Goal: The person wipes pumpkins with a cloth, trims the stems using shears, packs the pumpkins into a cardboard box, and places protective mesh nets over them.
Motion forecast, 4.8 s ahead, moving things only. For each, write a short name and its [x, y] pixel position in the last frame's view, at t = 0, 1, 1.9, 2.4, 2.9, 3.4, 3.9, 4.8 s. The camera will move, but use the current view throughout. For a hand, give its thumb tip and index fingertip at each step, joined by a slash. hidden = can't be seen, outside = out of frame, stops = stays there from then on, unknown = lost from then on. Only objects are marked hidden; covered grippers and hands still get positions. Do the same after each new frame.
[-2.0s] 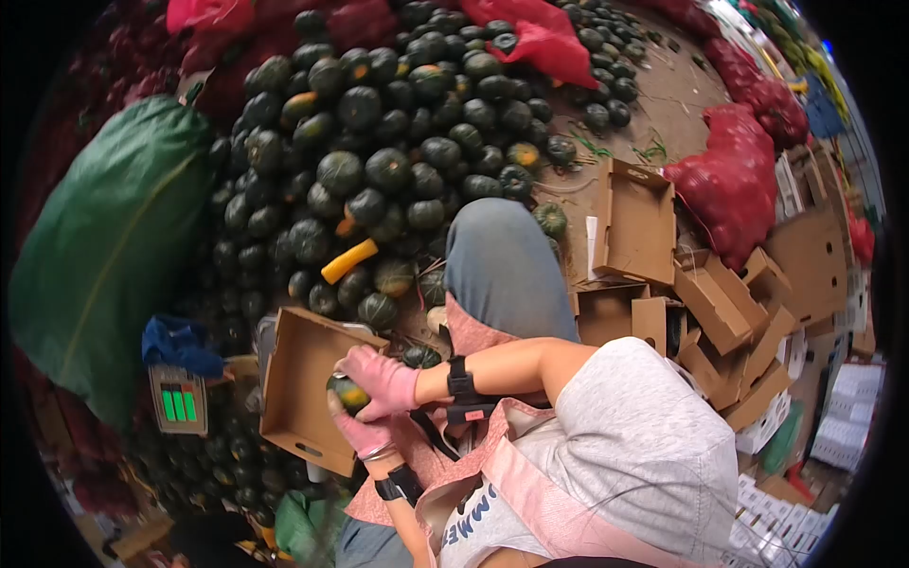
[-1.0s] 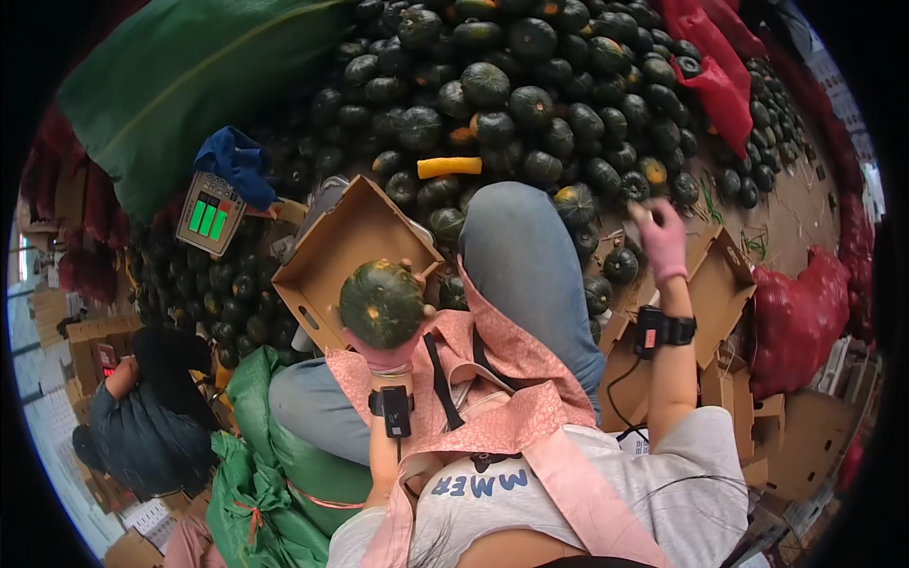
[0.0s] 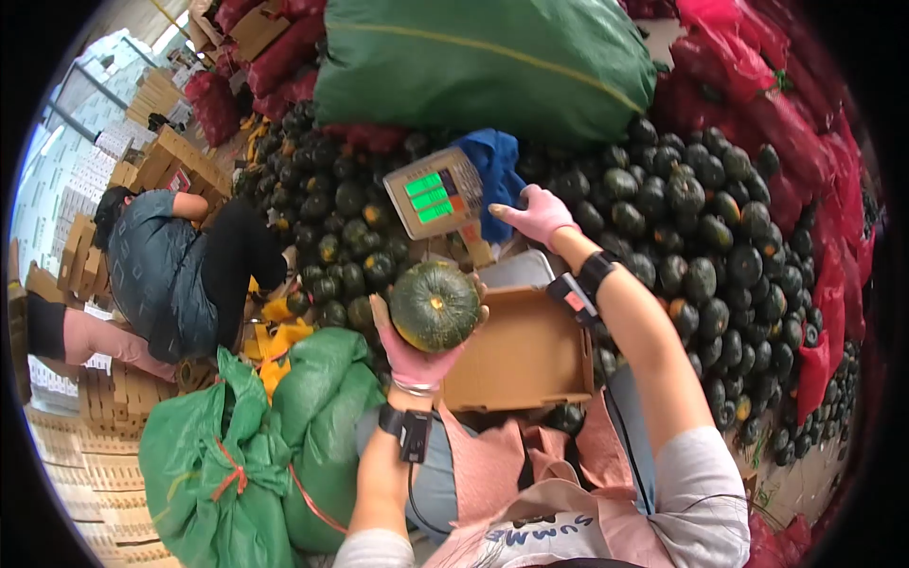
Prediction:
dark green pumpkin with a yellow patch: [435, 305] [386, 330] [366, 335] [394, 371] [377, 361] [396, 352] [411, 373] [414, 352]
blue cloth: [493, 173] [434, 323] [490, 392] [444, 373] [413, 367] [474, 364] [477, 363] [456, 328]
left hand: [366, 296]/[443, 265] [365, 346]/[381, 286] [296, 339]/[355, 290] [372, 385]/[376, 303] [361, 392]/[364, 300] [337, 361]/[385, 294] [363, 377]/[413, 305] [367, 341]/[402, 309]
right hand: [502, 207]/[531, 194] [409, 305]/[400, 267] [469, 451]/[459, 393] [400, 356]/[398, 319] [387, 356]/[385, 293] [456, 342]/[449, 303] [454, 358]/[445, 306] [442, 379]/[446, 324]

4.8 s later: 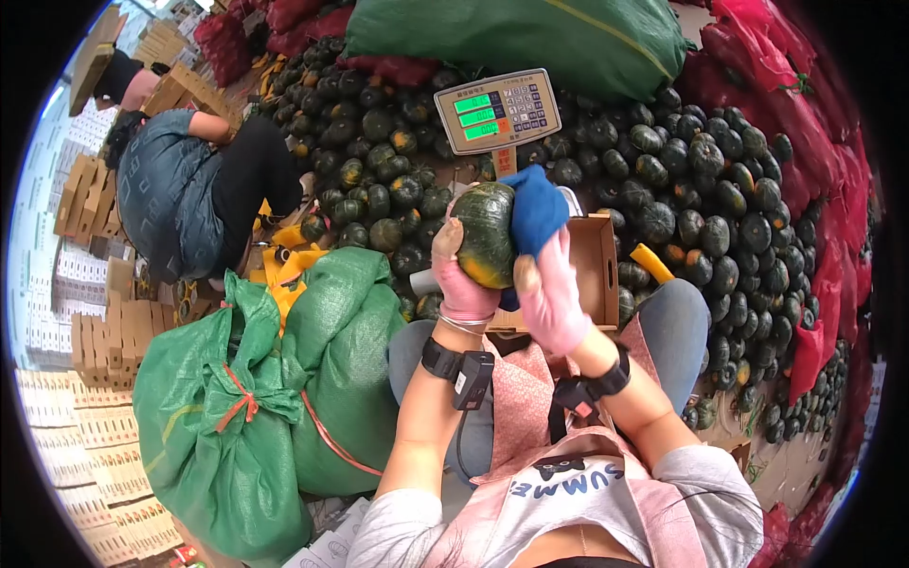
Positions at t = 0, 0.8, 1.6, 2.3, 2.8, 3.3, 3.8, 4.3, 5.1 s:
dark green pumpkin with a yellow patch: [487, 236] [516, 227] [537, 236] [504, 226] [519, 218] [499, 208] [522, 221] [528, 214] [567, 220]
blue cloth: [535, 210] [573, 248] [570, 245] [550, 244] [566, 216] [527, 228] [558, 239] [556, 247] [623, 215]
left hand: [443, 220]/[475, 195] [508, 237]/[504, 188] [569, 271]/[503, 185] [486, 205]/[522, 204] [498, 207]/[484, 170] [491, 212]/[490, 173] [550, 255]/[515, 186] [527, 236]/[502, 208] [562, 226]/[565, 203]
right hand: [520, 259]/[526, 206] [637, 266]/[567, 206] [591, 202]/[559, 192] [511, 308]/[511, 265] [516, 203]/[521, 176] [538, 162]/[519, 170] [568, 199]/[548, 186] [563, 217]/[565, 187] [593, 224]/[599, 195]

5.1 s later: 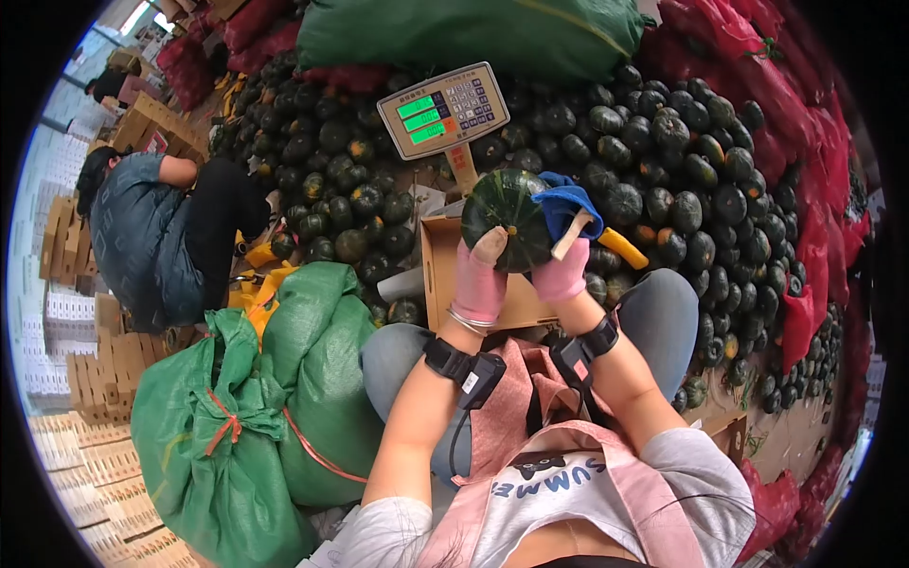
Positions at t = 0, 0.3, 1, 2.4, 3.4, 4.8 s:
dark green pumpkin with a yellow patch: [507, 219] [532, 226] [588, 246] [571, 270] [582, 270] [570, 287]
blue cloth: [568, 206] [562, 265] [619, 265] [603, 291] [623, 277] [610, 284]
left hand: [499, 227]/[505, 201] [519, 254]/[525, 229] [582, 275]/[579, 227] [575, 304]/[560, 256] [585, 311]/[576, 253] [569, 320]/[572, 259]
right hand: [536, 219]/[540, 188] [564, 247]/[574, 207] [607, 265]/[618, 225] [615, 268]/[602, 238] [621, 282]/[609, 238] [607, 287]/[592, 247]

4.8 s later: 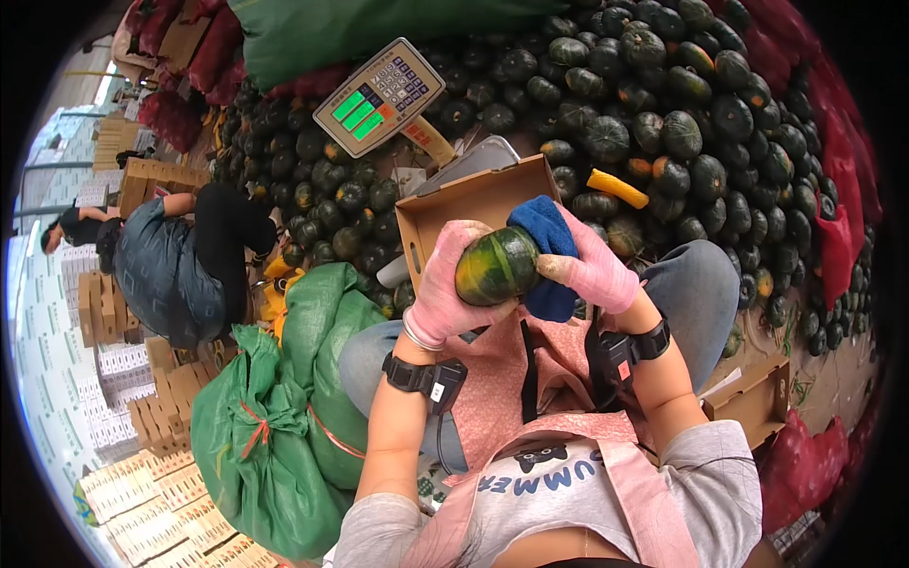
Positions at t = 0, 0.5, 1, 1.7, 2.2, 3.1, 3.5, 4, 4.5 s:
dark green pumpkin with a yellow patch: [497, 266] [504, 281] [490, 270] [483, 284] [486, 284] [438, 217] [442, 232] stops
blue cloth: [548, 253] [555, 264] [546, 274] [513, 270] [533, 272] [514, 274] [571, 243] [574, 250] [437, 220]
left hand: [512, 298]/[492, 235] [517, 301]/[499, 251] [504, 306]/[476, 246] [497, 312]/[476, 259] [500, 320]/[482, 263] [448, 215]/[433, 215] [444, 249]/[451, 250] [528, 288]/[515, 259] [431, 266]/[431, 261]
right hand: [537, 260]/[524, 212] [517, 250]/[509, 227] [501, 272]/[496, 238] [506, 245]/[497, 236] [507, 234]/[497, 235] [505, 252]/[499, 242] [562, 216]/[545, 222] [575, 222]/[555, 205] [437, 241]/[437, 195]

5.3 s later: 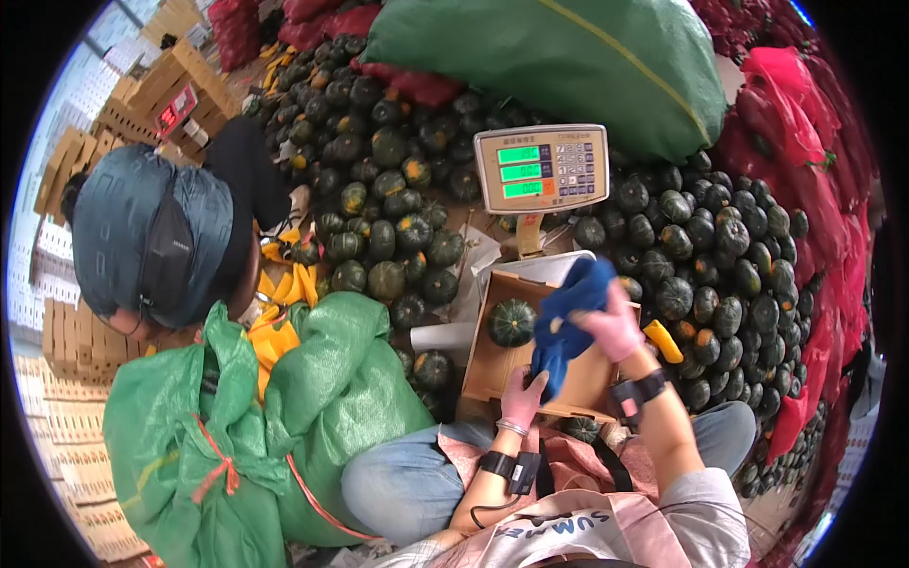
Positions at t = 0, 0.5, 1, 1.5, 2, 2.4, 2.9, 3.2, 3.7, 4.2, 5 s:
blue cloth: [568, 315] [561, 38] [572, 154] stops
left hand: [544, 373]/[537, 373] [552, 371]/[542, 367] [537, 376]/[530, 372] [408, 524]/[306, 488] outside [481, 561]/[486, 547] [488, 561]/[488, 552] outside/[470, 543] unknown
right hand: [577, 321]/[576, 274] [606, 34]/[606, 15] [622, 236]/[612, 214] [778, 466]/[778, 436] [714, 451]/[712, 446] [627, 473]/[619, 462] [583, 476]/[573, 488] [593, 475]/[580, 491] [592, 485]/[585, 491] [620, 509]/[614, 514] [652, 431]/[654, 429]

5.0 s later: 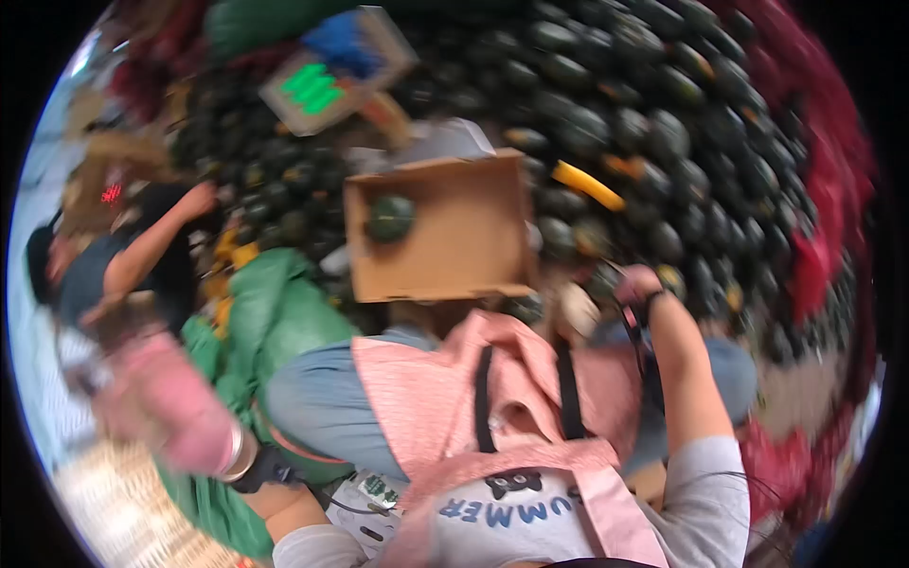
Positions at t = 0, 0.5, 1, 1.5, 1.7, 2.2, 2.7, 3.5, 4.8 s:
pink-handled shears: hidden hidden hidden [635, 246] [650, 229] [521, 236] [543, 287] [725, 111] [545, 89]
left hand: [96, 385]/[82, 318] [250, 401]/[224, 413] [253, 402]/[225, 407] [252, 395]/[226, 395] [249, 394]/[229, 392] [432, 367]/[416, 313] [534, 365]/[514, 340] [330, 530]/[328, 481] [527, 256]/[514, 230]
right hand: [625, 294]/[628, 292] [593, 269]/[617, 281] [617, 263]/[632, 277] [641, 263]/[651, 263] [670, 249]/[687, 248] [602, 249]/[613, 238] [533, 319]/[512, 307] [688, 149]/[677, 132] [573, 118]/[576, 101]

